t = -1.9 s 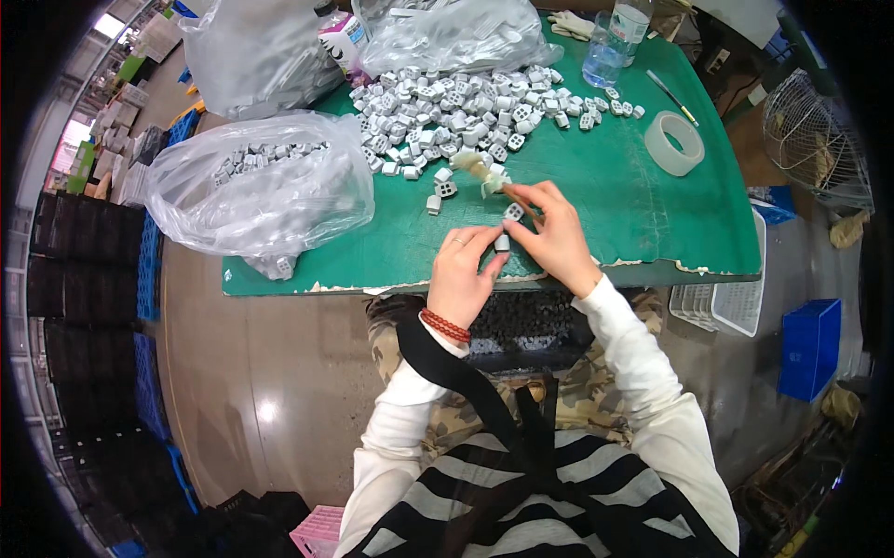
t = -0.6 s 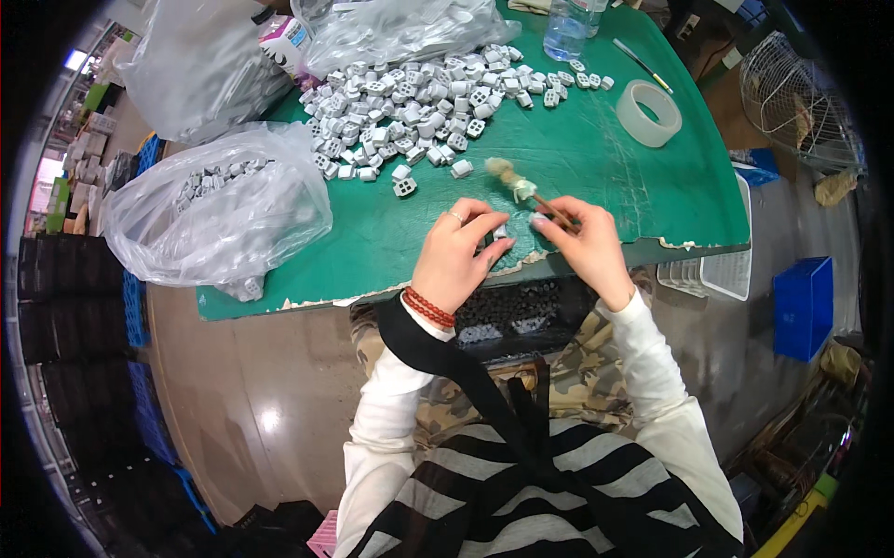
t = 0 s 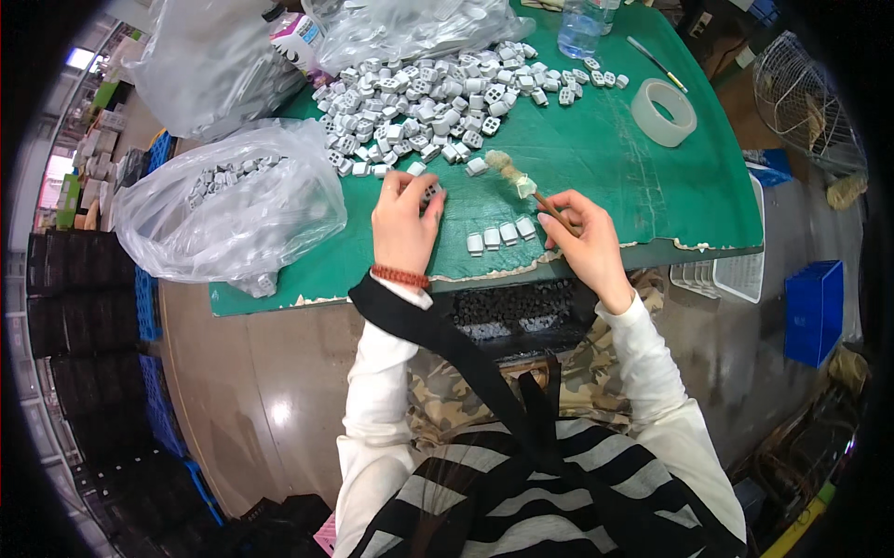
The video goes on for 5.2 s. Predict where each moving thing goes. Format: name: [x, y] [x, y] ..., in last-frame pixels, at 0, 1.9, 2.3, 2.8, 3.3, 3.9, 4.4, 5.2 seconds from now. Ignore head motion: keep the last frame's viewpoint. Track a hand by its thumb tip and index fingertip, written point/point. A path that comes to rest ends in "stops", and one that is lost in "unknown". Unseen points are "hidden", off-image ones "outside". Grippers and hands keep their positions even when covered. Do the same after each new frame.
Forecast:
wooden stick with cloth swab: [528, 188] [587, 201] [572, 229] [578, 227] [551, 229] [623, 216] [582, 221] [569, 227]
small gray plastic connector: [430, 193] [496, 236] stops
small gray plastic connector: [475, 244] [475, 244] [475, 244] [475, 244] [475, 244] [475, 244] [475, 244] [514, 232]
small gray plastic connector: [492, 239] [492, 239] hidden hidden hidden [524, 227] stops
small gray plastic connector: [508, 233] [508, 233] hidden hidden hidden [539, 225] hidden hidden
small gray plastic connector: [525, 227] [525, 227] hidden hidden hidden [555, 224] [559, 231] [559, 231]
left hand: [442, 198]/[432, 178] [517, 254]/[505, 195] [548, 243]/[527, 183] [552, 243]/[528, 179] [541, 242]/[517, 182] [548, 245]/[534, 178] [513, 253]/[489, 187] [516, 249]/[480, 195]
right hand: [541, 218]/[543, 209] [609, 223]/[604, 218] [609, 235]/[606, 226] [615, 229]/[609, 220] [588, 230]/[583, 221] [653, 227]/[647, 219] [617, 229]/[612, 219] [607, 232]/[597, 221]

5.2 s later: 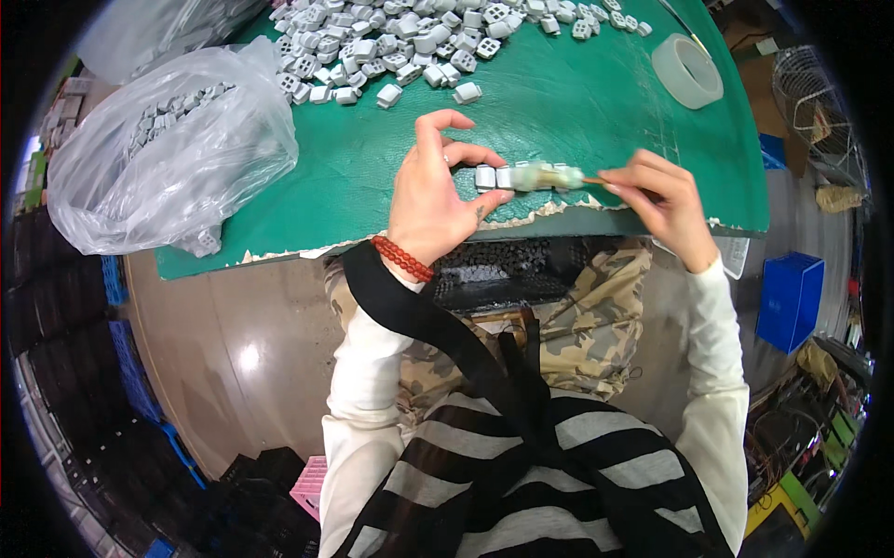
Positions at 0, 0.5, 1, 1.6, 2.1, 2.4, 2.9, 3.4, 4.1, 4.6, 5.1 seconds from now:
wooden stick with cloth swab: [570, 177] [571, 128] [534, 207] [587, 4] [544, 87] [573, 1] [564, 82] [557, 96] [542, 3] [517, 132] [542, 19]
small gray plastic connector: [522, 177] [522, 177] [522, 273] hidden hidden hidden hidden hidden hidden hidden hidden
small gray plastic connector: hidden [536, 173] [535, 258] hidden hidden hidden hidden hidden hidden hidden hidden
small gray plastic connector: [565, 182] [565, 182] [561, 264] hidden hidden hidden hidden hidden hidden hidden hidden
small gray plastic connector: [467, 93] [467, 93] [467, 93] [485, 130] [497, 158] [510, 163] [510, 163] hidden hidden hidden hidden
small gray plastic connector: hidden hidden hidden [564, 35] [574, 127] [553, 138] [553, 138] [553, 138] hidden hidden hidden
small gray plastic connector: hidden hidden hidden hidden hidden hidden hidden [566, 151] [541, 159] [504, 163] hidden
small gray plastic connector: hidden hidden hidden hidden hidden hidden hidden hidden [545, 31] [530, 153] [535, 150]
left hand: [505, 196]/[465, 130] [509, 212]/[470, 111] [519, 274]/[527, 231] [470, 117]/[463, 84] [516, 153]/[493, 142] [527, 173]/[510, 126] [492, 166]/[474, 116] [537, 191]/[540, 142] [552, 177]/[548, 138] [510, 175]/[497, 138] [547, 166]/[545, 140]
right hand: [614, 188]/[604, 175] [603, 157]/[592, 155] [568, 236]/[562, 227] [576, 40]/[587, 21] [543, 130]/[558, 111] [565, 47]/[576, 30] [569, 116]/[581, 121] [560, 135]/[573, 140] [541, 36]/[560, 28] [537, 165]/[552, 140] [550, 58]/[564, 42]

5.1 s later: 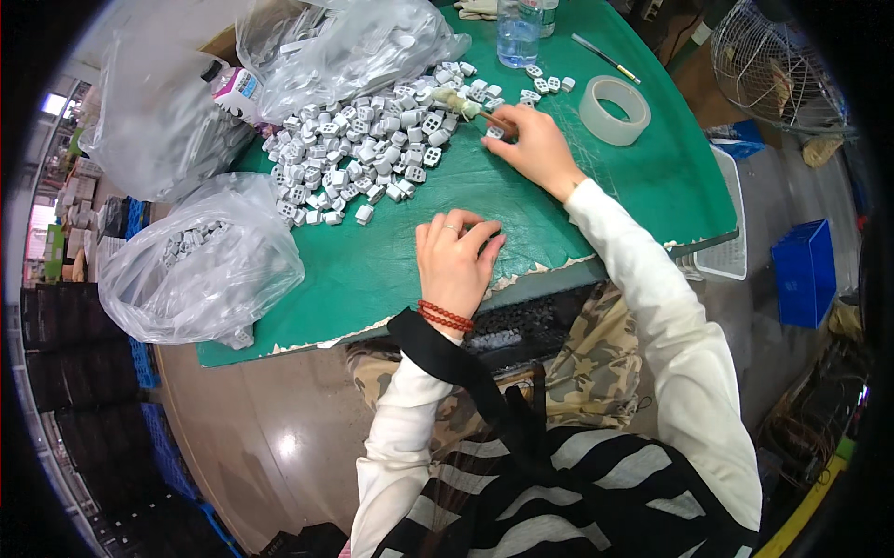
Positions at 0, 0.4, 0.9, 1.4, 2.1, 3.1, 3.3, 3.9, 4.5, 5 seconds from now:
wooden stick with cloth swab: [472, 109] [504, 160] [491, 194] [474, 98] outside outside outside [525, 10] outside [541, 14]
small gray plastic connector: [494, 133] [516, 189] [499, 235] [490, 247] hidden hidden hidden hidden hidden hidden
left hand: [499, 243]/[491, 223] [499, 243]/[486, 208] [495, 256]/[478, 214] [509, 249]/[499, 223] [525, 245]/[515, 213] [519, 237]/[516, 217] [521, 236]/[518, 215] [519, 237]/[516, 216] [518, 236]/[514, 214] [520, 239]/[509, 203]
right hand: [486, 144]/[496, 124] [510, 204]/[515, 179] [507, 237]/[505, 215] [492, 124]/[494, 114] [582, 2]/outside outside outside outside/[577, 19] outside/[594, 0] [563, 19]/[586, 23]

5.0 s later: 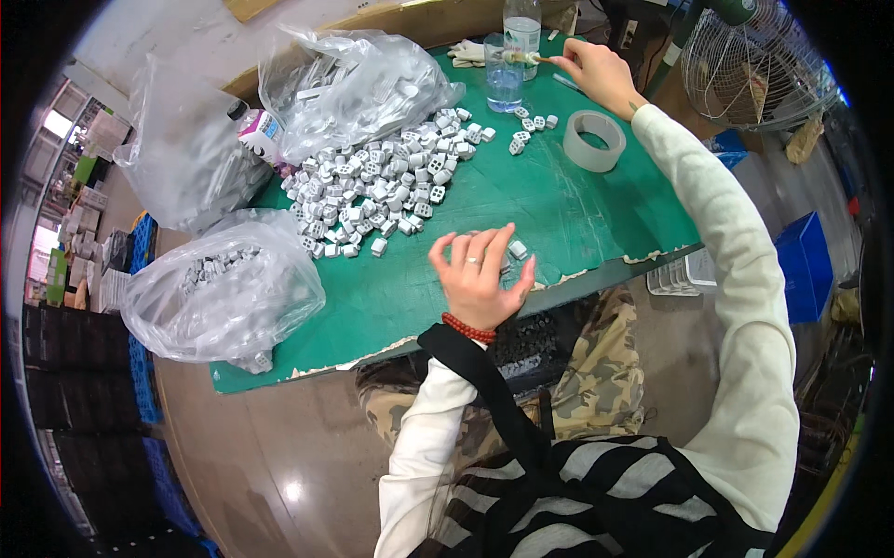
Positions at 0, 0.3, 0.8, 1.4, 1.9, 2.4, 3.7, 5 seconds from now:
wooden stick with cloth swab: [532, 59] [538, 56] [547, 240] [545, 240] [532, 250] [564, 203] [511, 258] [514, 232]
left hand: [523, 260]/[512, 228] [494, 275]/[480, 246] [518, 265]/[491, 227] [504, 278]/[468, 231] [500, 277]/[471, 236] [492, 284]/[455, 241] [462, 288]/[421, 257] [479, 309]/[443, 245]
right hand: [551, 62]/[571, 64] [563, 63]/[575, 68] [577, 233]/[587, 234] [577, 231]/[588, 232] [562, 240]/[576, 238] [592, 207]/[597, 212] [541, 245]/[555, 241] [549, 227]/[557, 231]

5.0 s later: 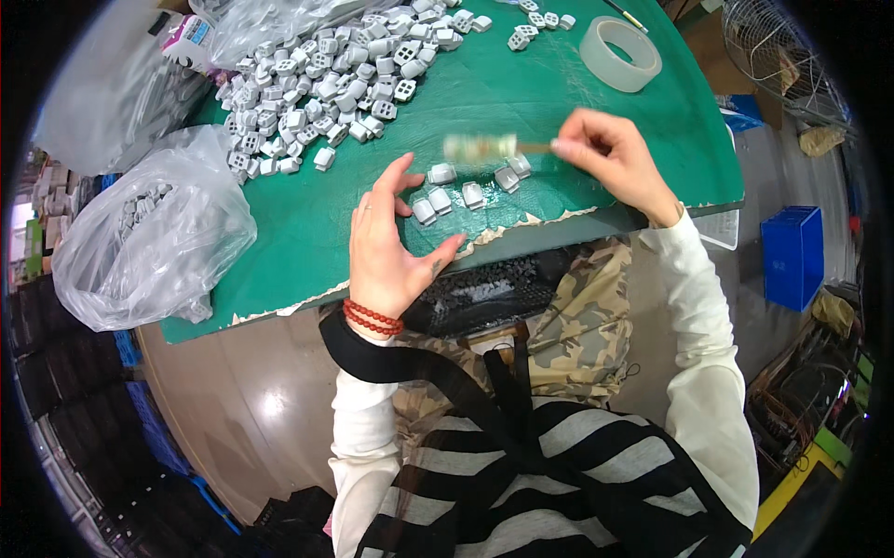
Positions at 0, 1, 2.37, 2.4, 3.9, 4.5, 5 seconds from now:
wooden stick with cloth swab: [507, 146] [494, 154] [350, 85] [348, 86] [416, 170] [372, 103] [415, 184]
small gray plastic connector: hidden hidden hidden hidden [403, 131] [407, 125] [442, 218]
left hand: [453, 241]/[410, 158] [492, 284]/[468, 200] [376, 137]/[353, 122] [376, 139]/[353, 124] [415, 251]/[398, 227] [459, 228]/[432, 205] [440, 249]/[402, 211]
right hand: [555, 147]/[565, 153] [541, 193]/[534, 201] [390, 125]/[381, 105] [385, 126]/[380, 105] [452, 222]/[448, 190] [419, 137]/[417, 113] [458, 225]/[455, 169]

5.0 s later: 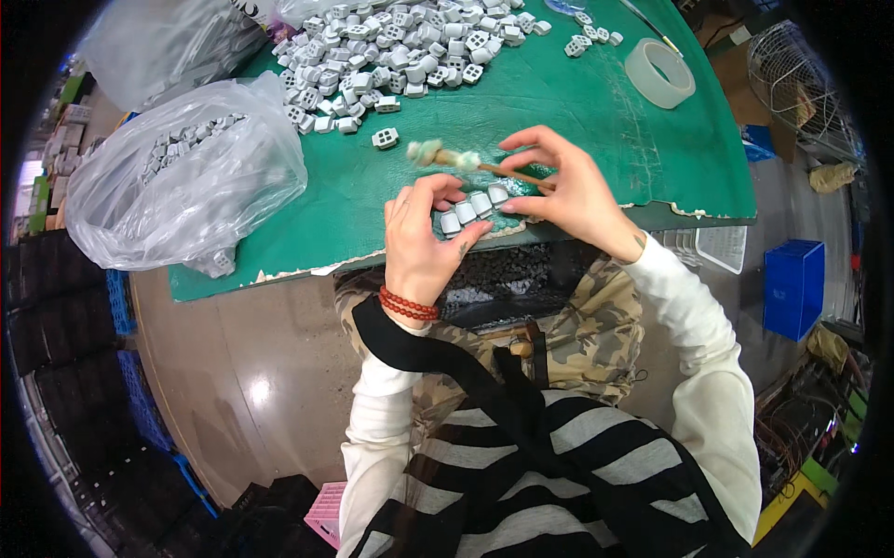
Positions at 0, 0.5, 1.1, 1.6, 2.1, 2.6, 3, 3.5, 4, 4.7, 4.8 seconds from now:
wooden stick with cloth swab: [469, 162] [541, 189] [548, 187] [549, 188] [551, 171] [478, 212] [479, 206] [453, 163] [479, 159] [518, 223] [510, 233]
small gray plastic connector: [481, 204] [488, 202] [498, 200] [483, 206] [476, 207] [476, 207] [476, 211] [478, 216] [489, 220] stops
small gray plastic connector: [497, 194] hidden hidden [494, 199] [494, 199] [494, 199] [494, 199] [494, 212] [508, 217] stops
left hand: [483, 228]/[455, 185] [498, 211]/[463, 179] [498, 208]/[462, 176] [498, 223]/[451, 163] [500, 221]/[446, 156] [457, 237]/[403, 191] [459, 235]/[400, 187] [484, 261]/[449, 196] [472, 239]/[458, 213] stops
right hand: [506, 206]/[508, 153] [584, 181]/[581, 177] [584, 175]/[581, 173] [591, 183]/[588, 178] [593, 166]/[590, 165] [524, 198]/[522, 188] [525, 183]/[524, 178] [502, 179]/[501, 184] [521, 182]/[520, 188] [568, 232]/[575, 229] [559, 240]/[567, 237]

